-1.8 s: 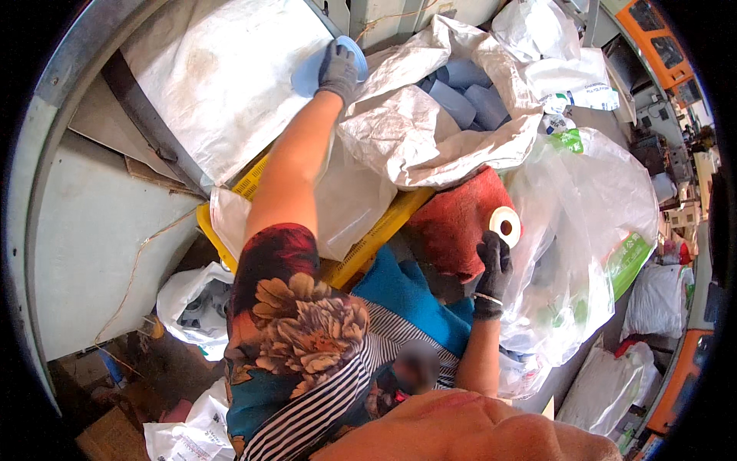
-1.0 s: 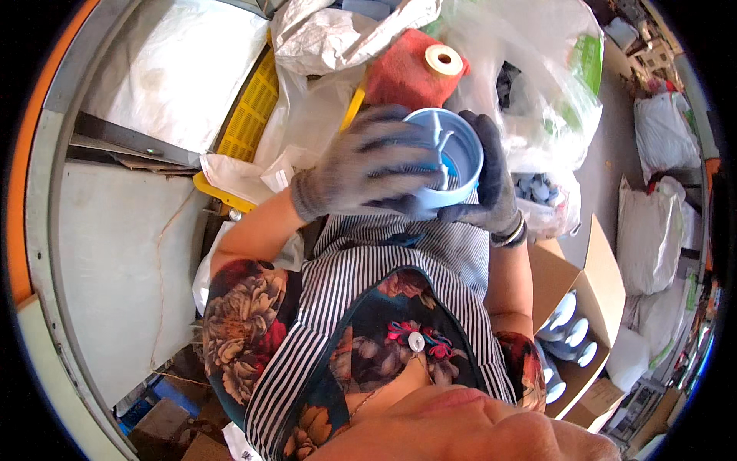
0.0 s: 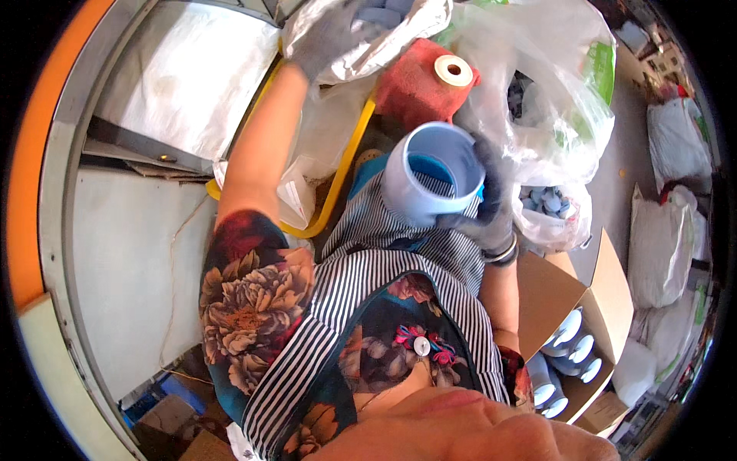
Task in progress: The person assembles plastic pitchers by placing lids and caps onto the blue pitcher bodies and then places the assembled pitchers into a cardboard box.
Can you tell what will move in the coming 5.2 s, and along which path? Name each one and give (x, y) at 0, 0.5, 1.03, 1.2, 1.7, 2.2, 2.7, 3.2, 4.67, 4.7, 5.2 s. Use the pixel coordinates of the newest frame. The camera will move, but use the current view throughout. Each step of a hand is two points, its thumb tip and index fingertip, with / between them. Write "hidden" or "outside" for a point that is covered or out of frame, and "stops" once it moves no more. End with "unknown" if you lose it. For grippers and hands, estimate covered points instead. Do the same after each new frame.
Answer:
light blue pitcher body: (433, 175) (444, 129) (456, 134) (455, 143) (452, 145) (452, 148) (451, 150) (447, 153) (422, 202) (422, 202) (418, 74)
left hand: (376, 20)/(374, 0) (437, 128)/(416, 81) (441, 152)/(439, 96) (444, 192)/(461, 131) (433, 197)/(459, 137) (437, 207)/(463, 144) (434, 201)/(461, 152) (435, 156)/(453, 130) (403, 196)/(407, 120) (403, 196)/(407, 120) (361, 46)/(368, 42)
right hand: (441, 228)/(482, 147) (495, 96)/(458, 85) (494, 94)/(468, 87) (497, 99)/(470, 90) (493, 106)/(464, 100) (489, 114)/(469, 103) (491, 121)/(463, 112) (483, 112)/(456, 109) (421, 223)/(428, 128) (422, 225)/(427, 129) (466, 82)/(460, 57)

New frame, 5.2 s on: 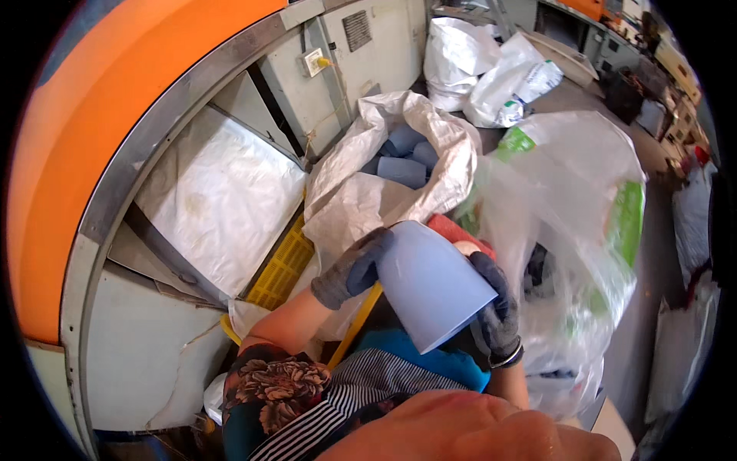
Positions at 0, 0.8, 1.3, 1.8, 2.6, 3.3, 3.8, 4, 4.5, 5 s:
light blue pitcher body: (431, 284) (158, 87) (155, 68) (152, 93) (240, 71) (351, 87) (320, 159) (309, 184) (331, 287) (336, 300)
small wooden-handled knife: hidden hidden hidden hidden outside outside outside outside (366, 110) (373, 87)
left hand: (380, 241)/(390, 230) (110, 81)/(126, 95) (120, 53)/(123, 87) (114, 70)/(117, 102) (187, 92)/(187, 78) (278, 66)/(310, 78) (267, 105)/(297, 111) (250, 162)/(291, 118) (256, 253)/(304, 187) (262, 267)/(307, 193)
right hand: (476, 304)/(479, 264) (353, 19)/(353, 12) (341, 4)/outside outside/(348, 2) outside/(376, 3) outside/(455, 11) outside/(400, 35) (407, 11)/(376, 62) (400, 134)/(383, 201) (402, 137)/(381, 172)

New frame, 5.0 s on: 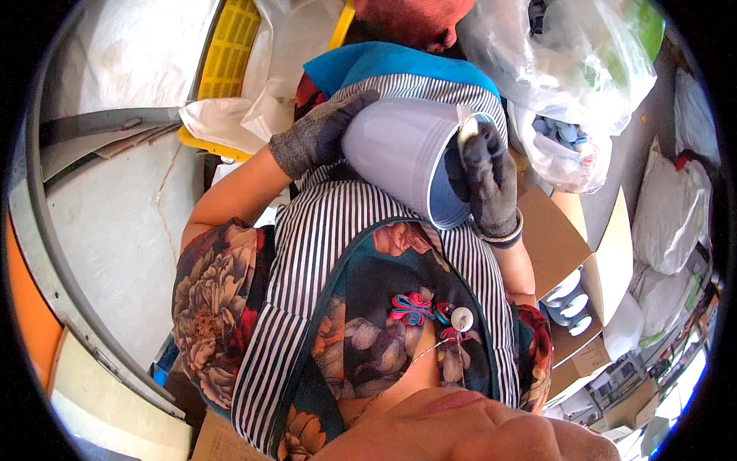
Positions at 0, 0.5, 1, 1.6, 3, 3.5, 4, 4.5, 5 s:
light blue pitcher body: (417, 158) (418, 162) (415, 164) (423, 164) (361, 61) (396, 157) (368, 121) (395, 141) (371, 227)
small wooden-handled knife: (466, 127) (428, 200) (456, 145) (427, 205) (544, 38) (415, 16) stops
gray pitcher top with handle: hidden hidden hidden hidden hidden hidden hidden (675, 69) (451, 200)
left hand: (361, 149)/(375, 95) (357, 158)/(376, 103) (358, 159)/(378, 105) (366, 161)/(389, 103) (343, 104)/(335, 29) (353, 212)/(367, 164) (279, 140)/(300, 108) (329, 108)/(368, 37) (341, 191)/(384, 157)
right hand: (473, 141)/(458, 135) (434, 217)/(425, 187) (453, 159)/(438, 154) (447, 217)/(431, 188) (539, 52)/(545, 35) (484, 14)/outside outside unknown

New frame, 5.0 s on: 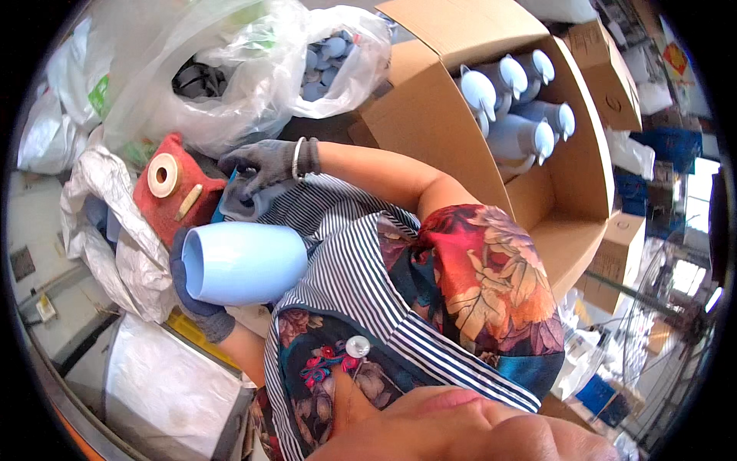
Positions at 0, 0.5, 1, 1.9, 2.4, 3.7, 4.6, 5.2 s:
light blue pitcher body: (244, 264) (221, 252) (264, 233) (275, 239) (247, 248) (162, 195) (197, 218) (162, 277)
gray pitcher top with handle: (242, 198) (225, 189) (210, 182) (235, 194) (210, 209) (138, 171) (173, 269) (134, 279)
left hand: (177, 263)/(183, 235) (177, 242)/(185, 220) (202, 206)/(219, 185) (222, 201)/(235, 195) (209, 226)/(213, 214) (153, 165)/(123, 161) (195, 269)/(167, 270) (155, 294)/(120, 259)
right hand: (243, 198)/(223, 170) (263, 186)/(241, 168) (211, 152)/(225, 159) (247, 166)/(254, 160) (187, 171)/(176, 157) (173, 133)/(177, 119) (348, 98)/(355, 91) (336, 125)/(328, 121)

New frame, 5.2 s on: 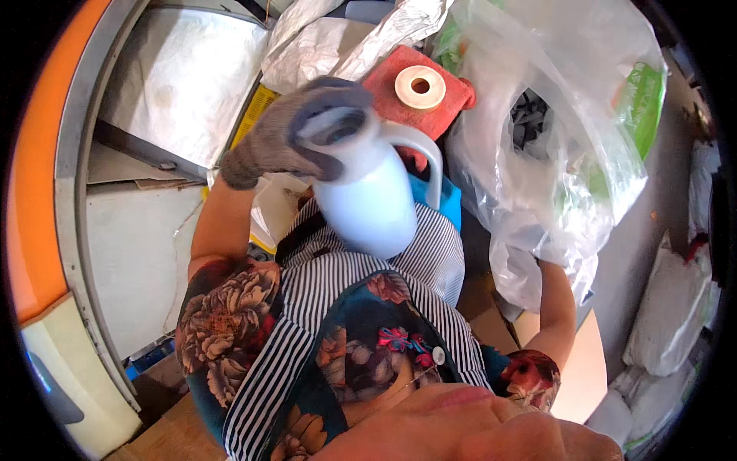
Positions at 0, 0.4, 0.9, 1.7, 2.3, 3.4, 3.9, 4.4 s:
light blue pitcher body: (366, 202) (355, 228) (369, 206) (277, 181) (320, 177) (387, 181) (377, 231) (394, 215)
gray pitcher top with handle: (343, 136) (393, 187) (373, 155) (259, 133) (331, 142) (435, 163) (411, 268) (421, 239)
blue and white pitcher cap: hidden (492, 192) (392, 111) (352, 110) (305, 107) (309, 98) (370, 186) (413, 251)
left hand: (336, 179)/(362, 96) (357, 205)/(433, 146) (380, 238)/(375, 178) (239, 172)/(234, 164) (288, 173)/(295, 147) (326, 113)/(319, 88) (394, 171)/(421, 163) (378, 246)/(387, 209)
right hand: (515, 234)/(518, 223) (502, 224)/(525, 164) (411, 156)/(405, 123) (372, 120)/(361, 97) (351, 168)/(326, 124) (406, 220)/(421, 159) (403, 200)/(395, 164) (415, 265)/(456, 218)

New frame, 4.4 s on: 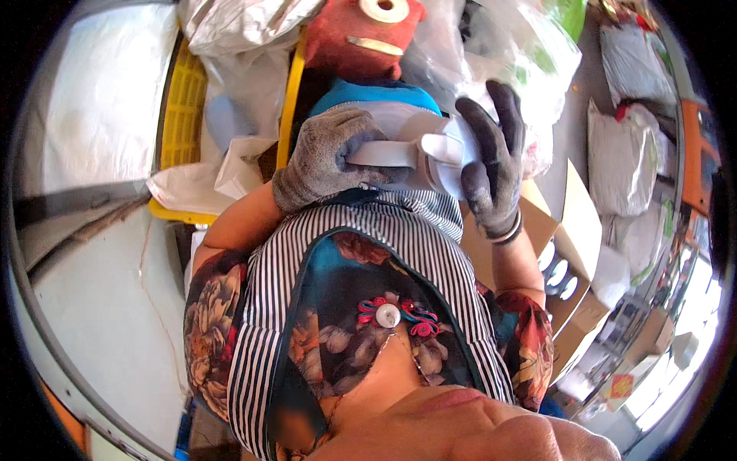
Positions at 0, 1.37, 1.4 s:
light blue pitcher body: (386, 138) (582, 251) (579, 270)
gray pitcher top with handle: (428, 152) (609, 265) (607, 288)
blue and white pitcher cap: (458, 152) (626, 306) (623, 319)
left hand: (378, 182)/(376, 133) (574, 254)/(611, 230) (577, 270)/(616, 244)
right hand: (450, 176)/(475, 107) (601, 269)/(638, 263) (605, 286)/(636, 275)

